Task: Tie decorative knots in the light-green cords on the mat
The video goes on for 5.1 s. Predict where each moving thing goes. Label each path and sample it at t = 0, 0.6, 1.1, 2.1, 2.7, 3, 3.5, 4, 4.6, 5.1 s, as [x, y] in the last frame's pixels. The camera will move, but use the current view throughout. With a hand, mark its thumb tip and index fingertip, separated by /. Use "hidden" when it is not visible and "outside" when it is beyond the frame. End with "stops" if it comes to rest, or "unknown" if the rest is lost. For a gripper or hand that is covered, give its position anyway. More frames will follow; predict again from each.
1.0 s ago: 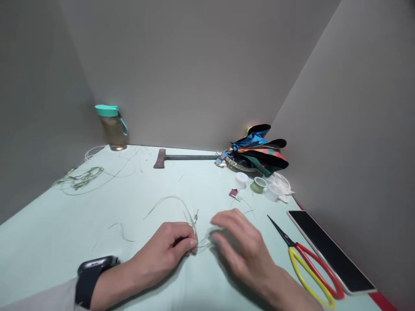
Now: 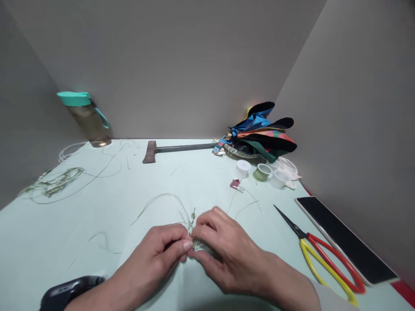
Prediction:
left hand: [199, 238]/[185, 260] [193, 238]/[184, 261] [201, 235]/[189, 257] [197, 242]/[193, 257] [194, 242]/[200, 254] [196, 244]/[194, 261] [199, 240]/[188, 261] [197, 236]/[190, 253] [197, 245]/[191, 262] [196, 243]/[191, 263]
right hand: [196, 251]/[191, 251] [195, 244]/[192, 258] [203, 237]/[187, 243] [195, 239]/[195, 253] [202, 237]/[204, 251] [202, 234]/[201, 251] [194, 254]/[201, 259] [208, 236]/[204, 253] [213, 247]/[205, 263] unknown

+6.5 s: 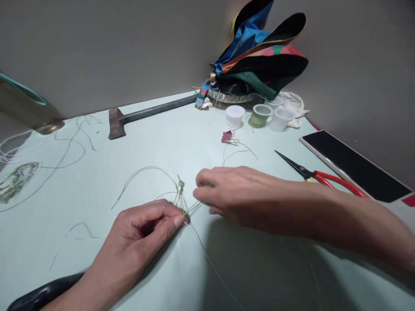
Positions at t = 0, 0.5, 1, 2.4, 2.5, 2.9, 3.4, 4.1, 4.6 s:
light-green knotted cord piece: [182, 202] [183, 204] [182, 201] [182, 198] [183, 197] [182, 196] stops
left hand: [183, 217]/[182, 235] [183, 218]/[186, 236] [186, 217]/[186, 239] [183, 210]/[178, 215] [183, 214]/[181, 231] [176, 217]/[184, 233] [174, 216]/[175, 241] [175, 218]/[183, 230] [172, 222]/[186, 233]
right hand: [225, 196]/[217, 207] [219, 176]/[229, 189] unknown

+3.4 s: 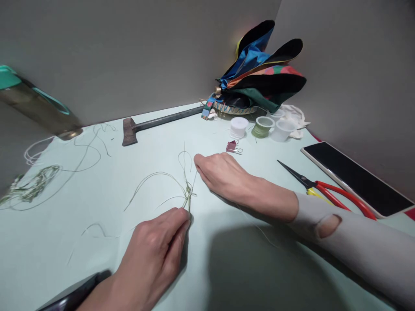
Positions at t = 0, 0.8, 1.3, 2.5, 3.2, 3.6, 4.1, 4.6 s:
left hand: [182, 220]/[183, 243] [184, 221]/[190, 233] [181, 224]/[193, 236] [187, 235]/[196, 228] [186, 237]/[196, 228] [181, 248]/[193, 233] [174, 248]/[196, 227] unknown
right hand: [196, 178]/[198, 169] [254, 221]/[242, 231] [195, 177]/[198, 188] [221, 189]/[213, 200] [207, 189]/[210, 199] [213, 190]/[213, 202] [214, 191]/[217, 207] [212, 193]/[215, 207]

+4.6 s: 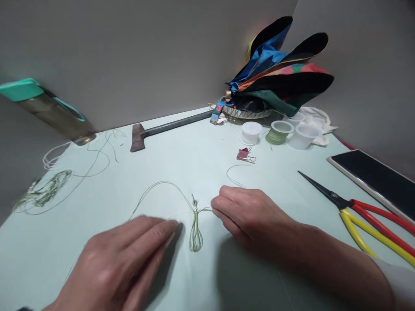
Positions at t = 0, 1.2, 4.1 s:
right hand: [222, 207]/[225, 223] [226, 213]/[230, 227] [325, 266]/[330, 296]

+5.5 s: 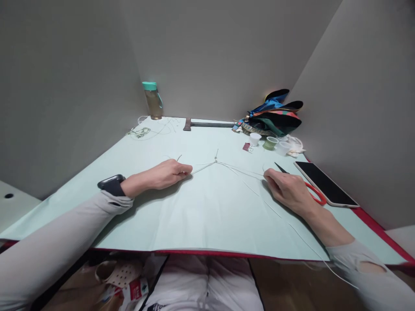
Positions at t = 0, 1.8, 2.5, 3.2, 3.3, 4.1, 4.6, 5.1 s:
light-green knotted cord piece: [216, 162] [217, 155] stops
left hand: [191, 184]/[192, 177] [197, 159]/[195, 172] [211, 154]/[208, 163] [215, 156]/[211, 162] [215, 157]/[213, 163] stops
right hand: [261, 185]/[261, 177] [255, 166]/[248, 174] [224, 161]/[223, 165] [225, 157]/[226, 163] [225, 158]/[226, 164] [229, 169]/[230, 162] [231, 170]/[226, 167] [226, 159]/[220, 161]

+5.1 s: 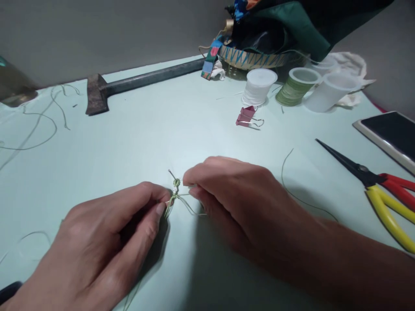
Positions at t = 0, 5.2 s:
left hand: [163, 212]/[174, 203] [155, 267]/[185, 273]
right hand: [202, 191]/[188, 203] [197, 184]/[195, 195]

